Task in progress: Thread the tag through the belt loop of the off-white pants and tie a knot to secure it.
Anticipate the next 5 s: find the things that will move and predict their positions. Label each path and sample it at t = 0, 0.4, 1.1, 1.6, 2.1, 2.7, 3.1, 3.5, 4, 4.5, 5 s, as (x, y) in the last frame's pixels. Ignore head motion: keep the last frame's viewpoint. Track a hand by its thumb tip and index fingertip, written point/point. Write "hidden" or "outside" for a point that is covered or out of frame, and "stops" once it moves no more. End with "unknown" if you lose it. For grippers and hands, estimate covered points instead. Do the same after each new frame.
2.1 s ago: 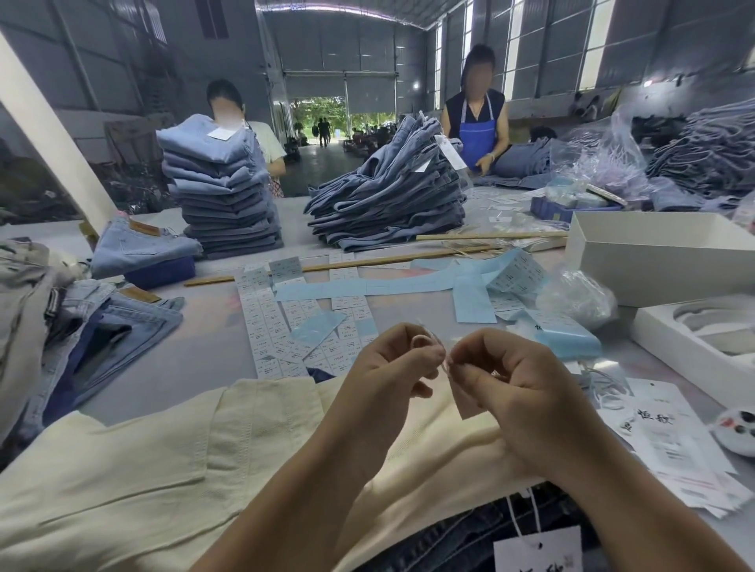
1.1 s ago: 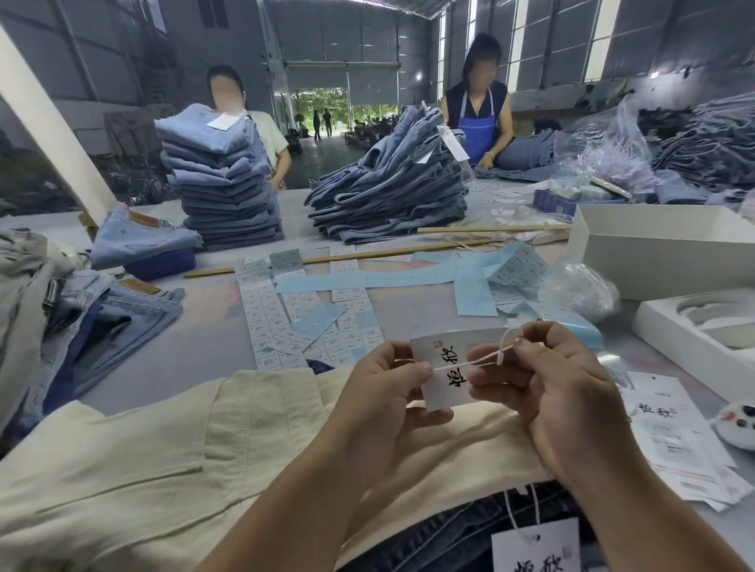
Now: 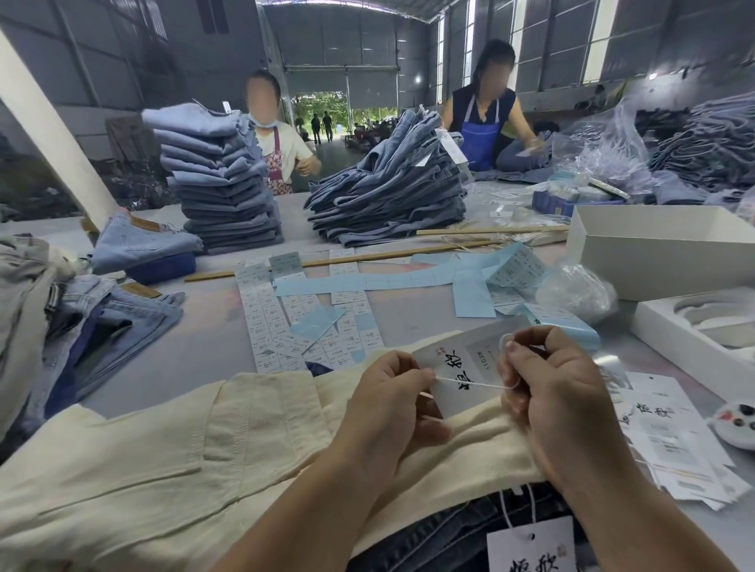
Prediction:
white paper hang tag with string: (478, 366) (427, 374) (452, 368) (467, 360) (481, 349) (504, 345) (508, 337) (536, 326) (674, 357) (679, 437) (657, 438)
left hand: (432, 375)/(436, 373) (422, 368)/(429, 376) (435, 367)/(439, 382) (451, 391)/(460, 382) (454, 377)/(458, 388) (464, 387)/(466, 390) (470, 376)/(469, 381) (507, 337)/(513, 362) (582, 331)/(585, 349) (625, 400)/(616, 409) (586, 395)/(584, 393)
right hand: (506, 349)/(502, 355) (429, 382)/(429, 387) (457, 367)/(458, 391) (457, 366)/(450, 388) (462, 365)/(453, 387) (473, 381)/(451, 388) (472, 381)/(466, 394) (531, 351)/(524, 365) (619, 407)/(620, 421) (662, 417)/(669, 420) (628, 372)/(620, 379)

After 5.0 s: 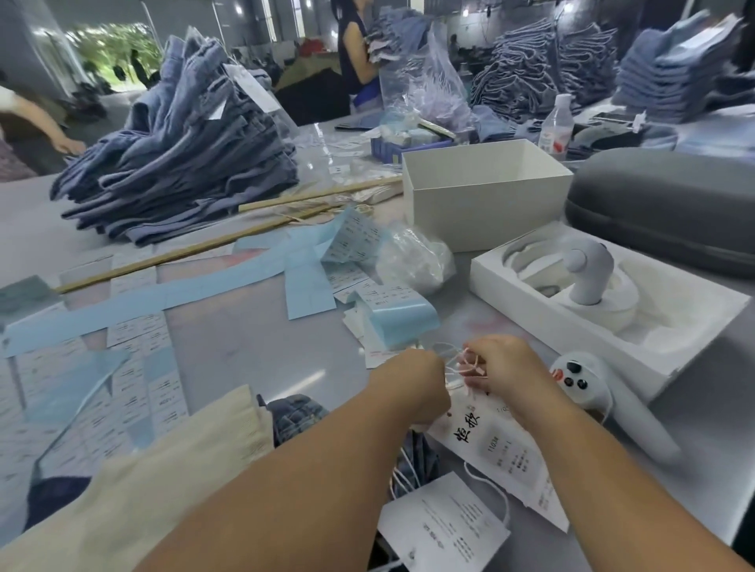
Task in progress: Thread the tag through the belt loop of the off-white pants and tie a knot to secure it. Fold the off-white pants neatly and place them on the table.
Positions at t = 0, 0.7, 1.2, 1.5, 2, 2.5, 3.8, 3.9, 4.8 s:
white paper hang tag with string: (501, 451) (487, 444) (487, 444) (487, 444) (487, 444) (487, 444) (487, 444) (487, 444) hidden
off-white pants: (136, 489) (136, 489) outside outside outside outside outside outside hidden
left hand: (433, 391)/(432, 385) (431, 319)/(433, 324) (137, 505)/(120, 458) outside/(26, 566) outside outside outside/(108, 400) outside/(124, 422) unknown
right hand: (468, 353)/(462, 363) (473, 308)/(449, 306) (147, 517)/(168, 434) outside/(120, 495) outside/(60, 454) outside/(111, 458) outside outside unknown

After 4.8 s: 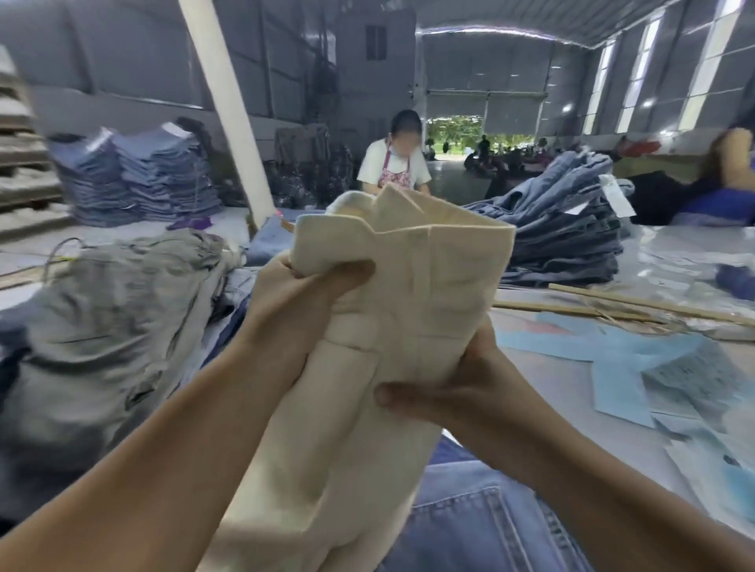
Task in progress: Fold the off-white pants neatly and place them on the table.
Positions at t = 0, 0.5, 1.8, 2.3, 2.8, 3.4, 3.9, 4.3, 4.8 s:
off-white pants: (354, 413) (64, 387) (111, 347) (65, 335) (88, 342) (52, 352) (18, 358) (37, 357) outside
left hand: (370, 269)/(364, 256) (102, 169)/(47, 163) (118, 271)/(78, 258) (51, 275)/(57, 271) (126, 316)/(72, 286) (86, 383)/(34, 366) (36, 336)/(16, 310) (49, 373)/outside (174, 371)/(172, 323)
right hand: (378, 401)/(423, 300) (182, 293)/(203, 239) (148, 296)/(161, 287) (141, 277)/(163, 273) (172, 306)/(196, 289) (84, 405)/(116, 368) (99, 355)/(98, 343) (105, 381)/(100, 356) (181, 410)/(172, 353)

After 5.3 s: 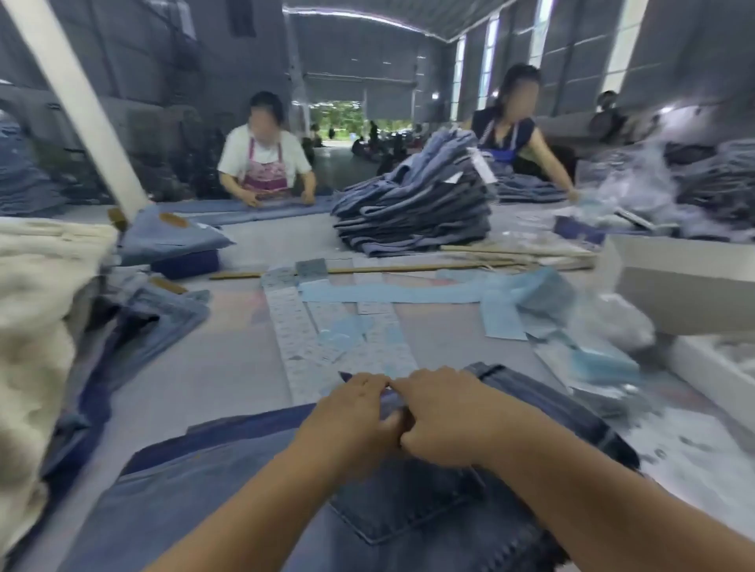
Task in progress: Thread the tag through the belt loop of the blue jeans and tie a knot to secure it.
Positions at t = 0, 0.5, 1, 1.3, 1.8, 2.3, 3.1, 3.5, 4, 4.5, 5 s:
white paper hang tag with string: hidden outside outside outside (627, 568) outside (588, 553) (586, 557) stops
blue jeans: (307, 507) (359, 517) (391, 523) (398, 528) (367, 524) (363, 503) stops
left hand: (404, 409)/(399, 389) (474, 408)/(458, 402) (606, 453)/(577, 442) (573, 409)/(576, 429) (537, 404)/(534, 405) (533, 410)/(539, 408) (503, 396)/(517, 412) (512, 416)/(530, 423) (504, 404)/(523, 402) (501, 416)/(521, 422) (521, 427)/(544, 436)
right hand: (404, 428)/(393, 398) (522, 423)/(536, 395) (593, 441)/(607, 463) (593, 448)/(582, 436) (561, 380)/(559, 366) (536, 415)/(527, 413) (538, 416)/(544, 436) (540, 419)/(540, 435) (536, 428)/(537, 433) (515, 429)/(529, 458) (547, 423)/(546, 455)

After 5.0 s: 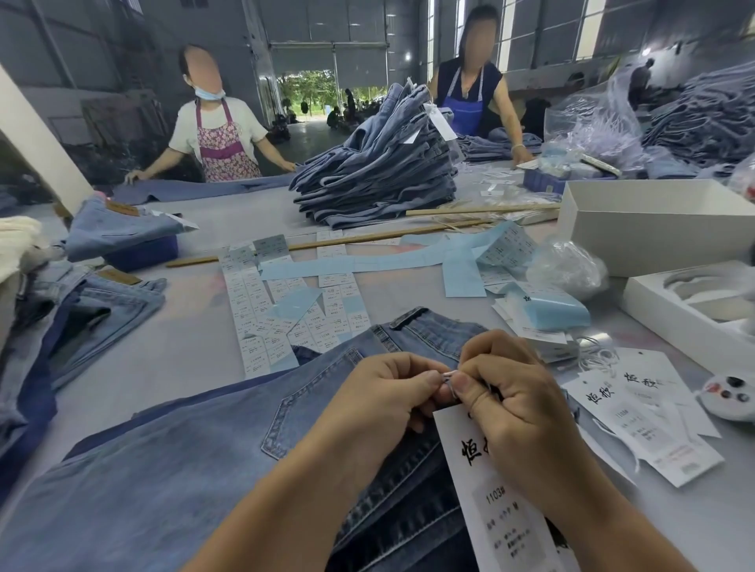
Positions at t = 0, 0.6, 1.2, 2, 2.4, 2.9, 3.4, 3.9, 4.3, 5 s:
white paper hang tag with string: (495, 498) (499, 507) (481, 488) (447, 475) (436, 466) (385, 459) (404, 471) (502, 427) (580, 386) (691, 396)
left hand: (439, 378)/(457, 384) (427, 373)/(434, 383) (417, 380)/(418, 400) (378, 336)/(390, 353) (361, 325)/(374, 344) (346, 311)/(355, 325) (388, 301)/(395, 315) (407, 285)/(426, 296) (458, 252)/(471, 264) (556, 280)/(562, 291)
right hand: (457, 371)/(457, 402) (434, 384)/(431, 396) (476, 370)/(489, 396) (457, 372)/(457, 357) (451, 390)/(445, 379) (459, 359)/(450, 358) (426, 343)/(416, 333) (483, 332)/(498, 306) (546, 313)/(563, 274) (648, 356)/(653, 341)

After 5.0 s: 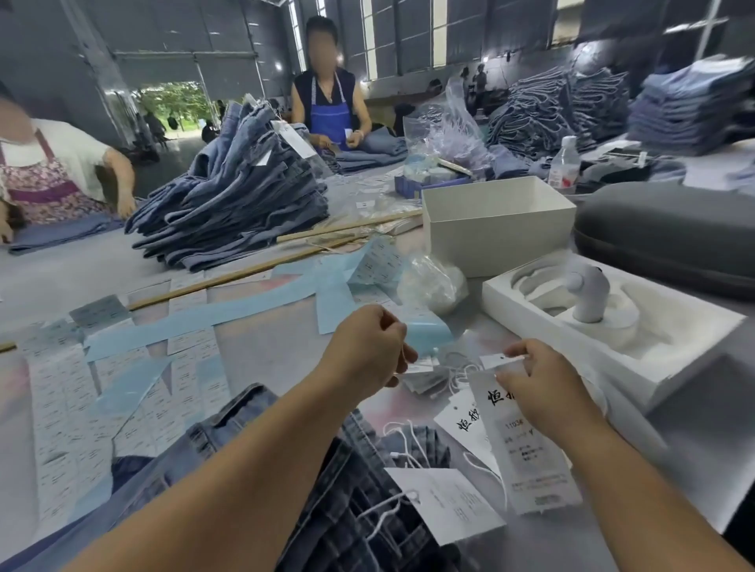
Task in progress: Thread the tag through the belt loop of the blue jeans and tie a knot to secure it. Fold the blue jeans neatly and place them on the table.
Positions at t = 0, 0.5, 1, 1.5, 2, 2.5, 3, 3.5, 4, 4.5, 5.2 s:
white paper hang tag with string: (525, 439) (517, 456) (510, 454) (486, 448) (486, 448) (486, 448) (486, 448) (486, 448) (486, 448) (486, 448) hidden
blue jeans: (177, 484) (177, 484) (177, 484) (177, 484) outside outside outside outside outside outside outside
left hand: (397, 319)/(404, 331) (459, 371)/(459, 376) (464, 343)/(468, 349) (411, 285)/(412, 302) (256, 424)/(253, 409) (160, 398)/(159, 395) outside (185, 453)/(200, 413) (246, 481)/(256, 412) (133, 478)/(154, 425) outside
right hand: (499, 374)/(502, 356) (500, 399)/(489, 380) (485, 388)/(475, 368) (449, 365)/(441, 349) (257, 437)/(284, 418) (228, 456)/(219, 429) (12, 452)/(22, 398) (188, 480)/(244, 452) (266, 470)/(261, 455) (161, 442)/(158, 434) outside

